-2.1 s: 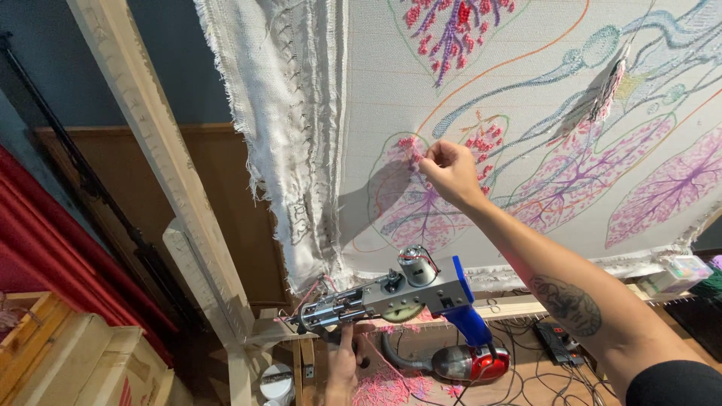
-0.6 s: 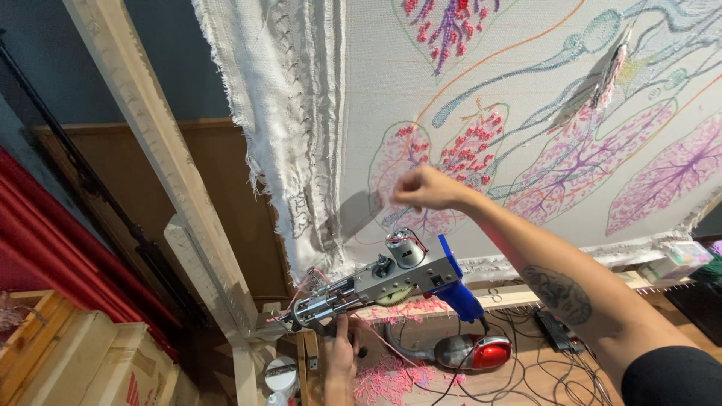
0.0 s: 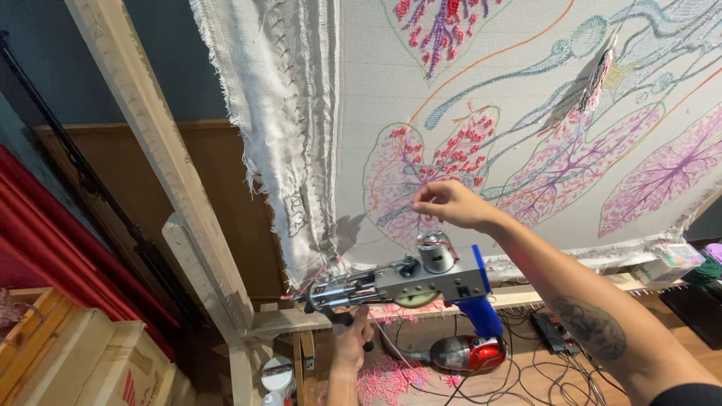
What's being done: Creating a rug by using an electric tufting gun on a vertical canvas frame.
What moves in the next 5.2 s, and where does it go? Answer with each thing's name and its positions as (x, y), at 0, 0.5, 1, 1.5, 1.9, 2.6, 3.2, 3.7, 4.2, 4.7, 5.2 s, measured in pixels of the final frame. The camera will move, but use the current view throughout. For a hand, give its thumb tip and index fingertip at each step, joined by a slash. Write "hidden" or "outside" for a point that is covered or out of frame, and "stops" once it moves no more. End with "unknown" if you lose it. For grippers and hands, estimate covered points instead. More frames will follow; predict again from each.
silver and blue tufting gun: (412, 284) (486, 256) (481, 197) (253, 200) (208, 232) (278, 254) (315, 261) (389, 225) (447, 227) (480, 231) (505, 223)
pink yarn strand: (389, 344) (432, 332) (465, 291) (447, 303) (480, 307) (376, 112) (285, 353) (345, 371) (369, 360) (390, 357) (405, 339)
left hand: (364, 310)/(360, 320) (419, 281)/(428, 275) (415, 230)/(419, 226) (241, 246)/(244, 236) (186, 279)/(196, 272) (234, 285)/(234, 290) (254, 284)/(258, 317) (321, 265)/(327, 255) (376, 272)/(377, 269) (401, 255)/(403, 255) (421, 255)/(422, 257)
right hand: (416, 209)/(416, 211) (482, 297)/(458, 272) (480, 326)/(486, 335) (658, 344)/(663, 357) outside unknown

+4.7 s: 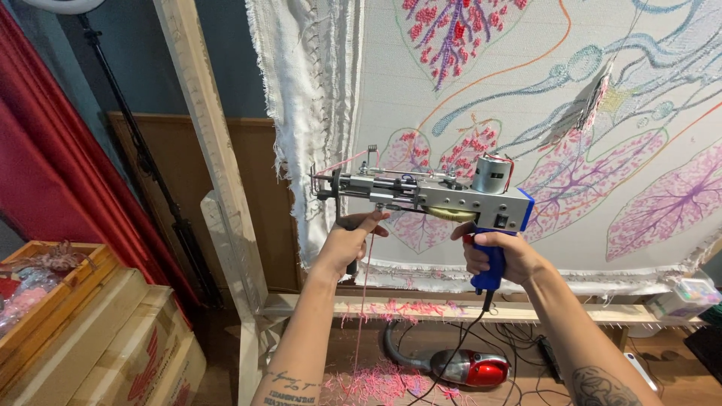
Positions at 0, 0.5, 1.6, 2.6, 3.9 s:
silver and blue tufting gun: (446, 201) (469, 199) (513, 187) (470, 162) (531, 173)
pink yarn strand: (364, 293) (380, 287) (423, 251) (405, 237) (434, 236)
left hand: (380, 212)/(384, 217) (399, 220)/(401, 224) (445, 196)/(446, 195) (441, 169)/(438, 170) (467, 182)/(469, 192)
right hand: (479, 236)/(460, 232) (502, 237)/(479, 232) (524, 234)/(517, 220) (474, 198)/(475, 193) (552, 229)/(534, 207)

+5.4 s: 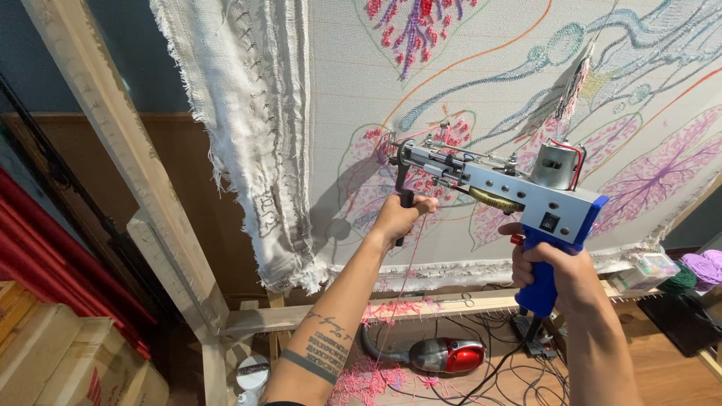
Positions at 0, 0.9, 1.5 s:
silver and blue tufting gun: (499, 186) (458, 167) (488, 173)
pink yarn strand: (408, 271) (396, 253) (403, 253)
left hand: (432, 205)/(431, 210) (423, 174)/(417, 172) (435, 183)/(430, 182)
right hand: (530, 257)/(506, 230) (474, 229)/(467, 215) (504, 237)/(503, 221)

